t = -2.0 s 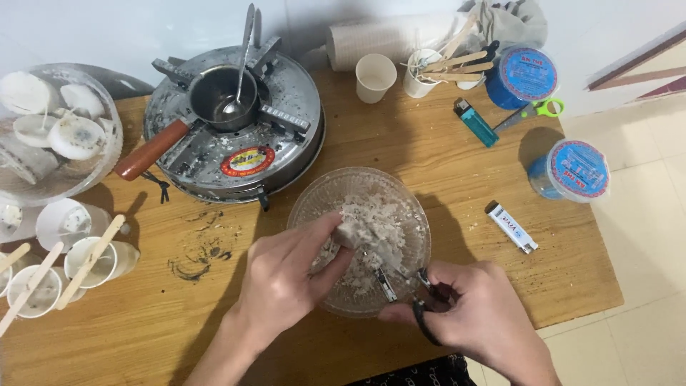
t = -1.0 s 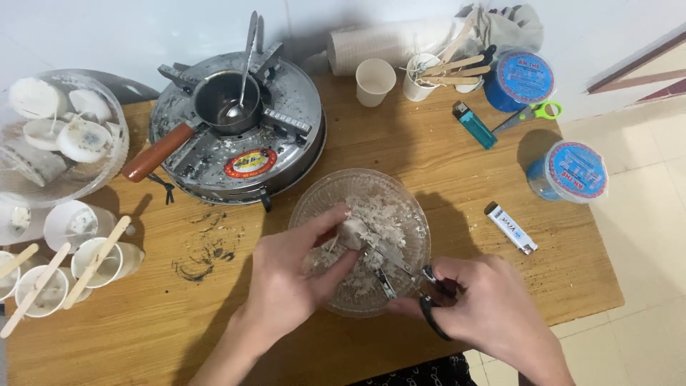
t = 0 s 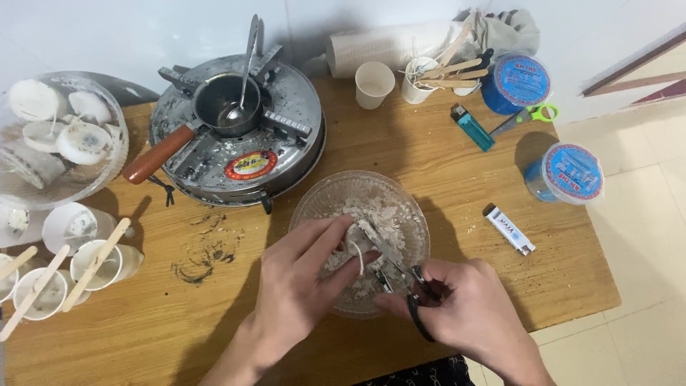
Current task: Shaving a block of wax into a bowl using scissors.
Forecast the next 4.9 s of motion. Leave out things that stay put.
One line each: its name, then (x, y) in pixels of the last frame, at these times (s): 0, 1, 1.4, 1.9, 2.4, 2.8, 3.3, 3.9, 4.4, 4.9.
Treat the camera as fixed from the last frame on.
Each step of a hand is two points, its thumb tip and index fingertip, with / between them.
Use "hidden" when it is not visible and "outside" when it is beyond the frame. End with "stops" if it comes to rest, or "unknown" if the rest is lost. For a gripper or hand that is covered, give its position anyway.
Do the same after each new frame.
white wax block with wick: (357, 239) (355, 238) (351, 232) (362, 241) (356, 238) (354, 236) (361, 241) (366, 258) stops
left hand: (369, 255)/(353, 221) (355, 253)/(345, 219) (351, 249)/(340, 217) (366, 258)/(357, 223) (359, 256)/(352, 230) (352, 254)/(349, 223) (368, 263)/(361, 225) (374, 279)/(376, 256) (368, 277)/(374, 246) (367, 273)/(370, 242)
right hand: (378, 303)/(438, 308) (385, 299)/(434, 308) (385, 301)/(432, 311) (381, 296)/(433, 304) (400, 291)/(430, 301) (394, 302)/(446, 318) (379, 307)/(433, 301) (392, 316)/(435, 297) (395, 326)/(447, 313) (398, 310)/(431, 299)

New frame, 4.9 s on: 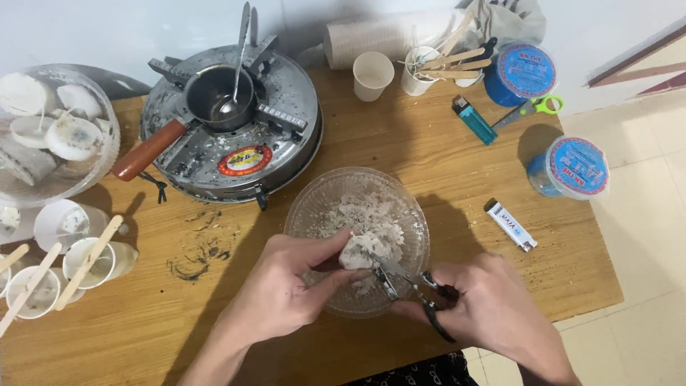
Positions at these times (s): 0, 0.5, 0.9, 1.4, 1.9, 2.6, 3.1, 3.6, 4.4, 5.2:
white wax block with wick: (359, 253) (356, 251) (352, 248) (354, 247) (343, 238) (355, 240) (356, 238) (356, 237) (348, 231) (355, 234)
black-handled scissors: (415, 284) (414, 282) (415, 282) (410, 278) (407, 280) (396, 277) (402, 278) (396, 273) (395, 282) (401, 273)
left hand: (362, 274)/(365, 241) (358, 269)/(363, 250) (358, 267)/(348, 260) (359, 268)/(360, 249) (348, 259)/(345, 234) (356, 255)/(354, 229) (353, 257)/(344, 220) (353, 255)/(347, 219) (343, 245)/(331, 213) (357, 254)/(342, 216)
right hand: (395, 310)/(429, 298) (392, 316)/(445, 301) (396, 304)/(423, 304) (391, 297)/(434, 288) (387, 311)/(449, 306) (379, 294)/(431, 314) (373, 310)/(437, 313) (376, 291)/(434, 307) (373, 306)/(432, 314) (375, 301)/(438, 306)

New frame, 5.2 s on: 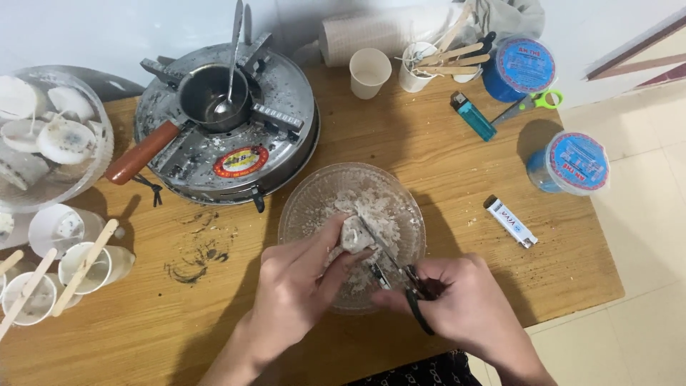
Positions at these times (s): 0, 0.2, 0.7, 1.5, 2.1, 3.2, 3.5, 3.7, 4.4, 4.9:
white wax block with wick: (355, 234) (351, 231) (349, 235) (343, 225) hidden hidden (331, 229) (338, 223) (349, 212) (351, 223)
black-handled scissors: (402, 272) (403, 277) (417, 275) (433, 259) (419, 236) (448, 237) (453, 239) (437, 260) (426, 260) (410, 266)
left hand: (358, 254)/(342, 216) (356, 252)/(336, 214) (360, 257)/(360, 257) (349, 240)/(339, 211) (356, 278)/(387, 246) (364, 269)/(359, 247) (344, 256)/(332, 216) (350, 249)/(335, 204) (347, 243)/(343, 196) (352, 247)/(337, 209)
right hand: (376, 300)/(439, 305) (374, 310)/(442, 307) (386, 303)/(445, 309) (421, 279)/(476, 285) (442, 255)/(496, 249) (451, 268)/(529, 253) (445, 276)/(510, 260) (421, 302)/(485, 281) (404, 292)/(473, 283) (383, 302)/(442, 298)

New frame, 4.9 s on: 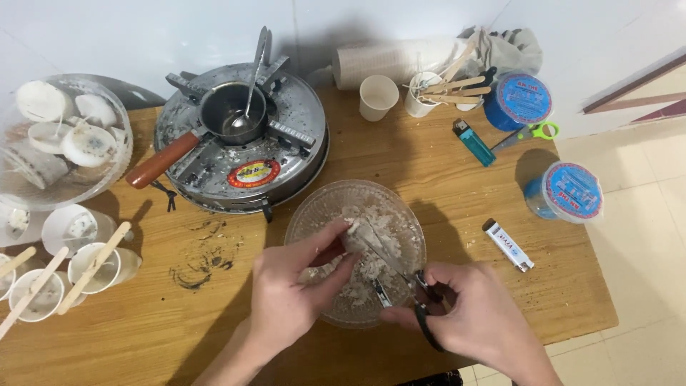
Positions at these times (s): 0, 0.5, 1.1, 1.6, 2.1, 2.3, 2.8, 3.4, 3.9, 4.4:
white wax block with wick: (357, 237) (362, 246) (354, 251) (356, 255) (355, 258) (356, 258) (351, 257) (350, 255) (352, 251) (348, 248)
left hand: (357, 259)/(345, 222) (357, 266)/(352, 233) (348, 269)/(345, 240) (350, 272)/(347, 240) (345, 271)/(344, 241) (346, 274)/(345, 243) (343, 272)/(340, 240) (344, 269)/(343, 241) (346, 269)/(343, 238) (342, 265)/(331, 235)
right hand: (383, 316)/(441, 315) (383, 306)/(434, 298) (382, 305)/(441, 312) (379, 314)/(426, 301) (379, 325)/(428, 313) (377, 327)/(423, 310) (383, 319)/(435, 317) (381, 314)/(423, 309) (379, 312)/(434, 307) (373, 319)/(426, 305)

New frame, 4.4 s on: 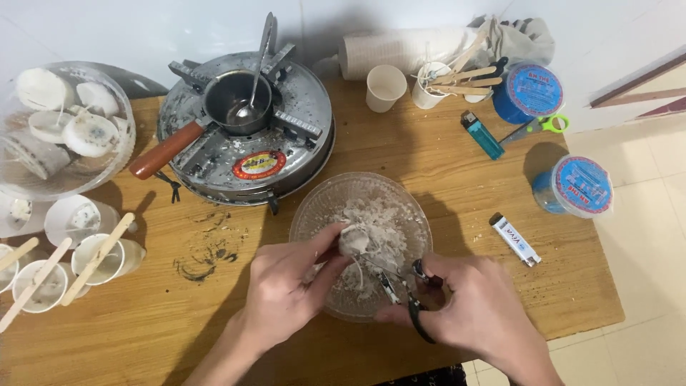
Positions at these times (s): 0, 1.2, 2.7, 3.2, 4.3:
white wax block with wick: (355, 241) (355, 243) (351, 240) (354, 239) (368, 254)
black-handled scissors: (405, 281) (401, 280) (407, 278) (410, 284) (426, 266)
left hand: (349, 258)/(338, 228) (349, 259)/(345, 240) (349, 252)/(336, 232) (351, 255)/(342, 237) (354, 269)/(357, 241)
right hand: (378, 313)/(432, 299) (375, 320)/(433, 302) (384, 302)/(442, 304) (387, 305)/(439, 306) (411, 309)/(465, 278)

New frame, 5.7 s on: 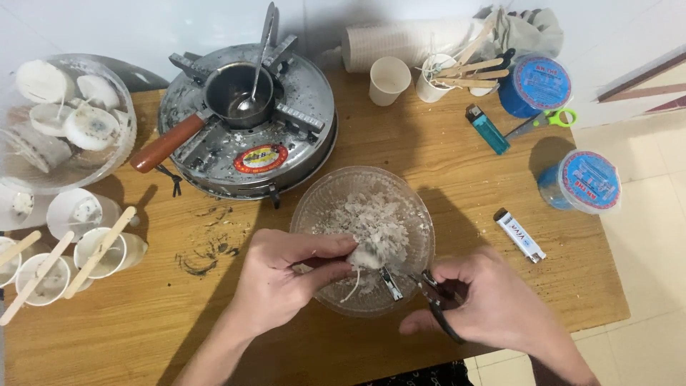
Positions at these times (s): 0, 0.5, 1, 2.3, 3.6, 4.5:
white wax block with wick: (367, 255) (364, 256) (364, 251) (360, 241) (362, 250) (361, 249)
black-handled scissors: (420, 283) (422, 282) (418, 284) (417, 289) (412, 289) (411, 293)
left hand: (353, 269)/(350, 247) (352, 266)/(350, 250) (351, 264)/(354, 236) (353, 255)/(353, 225) (355, 265)/(350, 244) (355, 269)/(349, 243)
right hand: (397, 331)/(459, 307) (400, 315)/(462, 304) (394, 328)/(456, 302) (384, 330)/(446, 311) (381, 333)/(441, 316) (381, 341)/(444, 319)

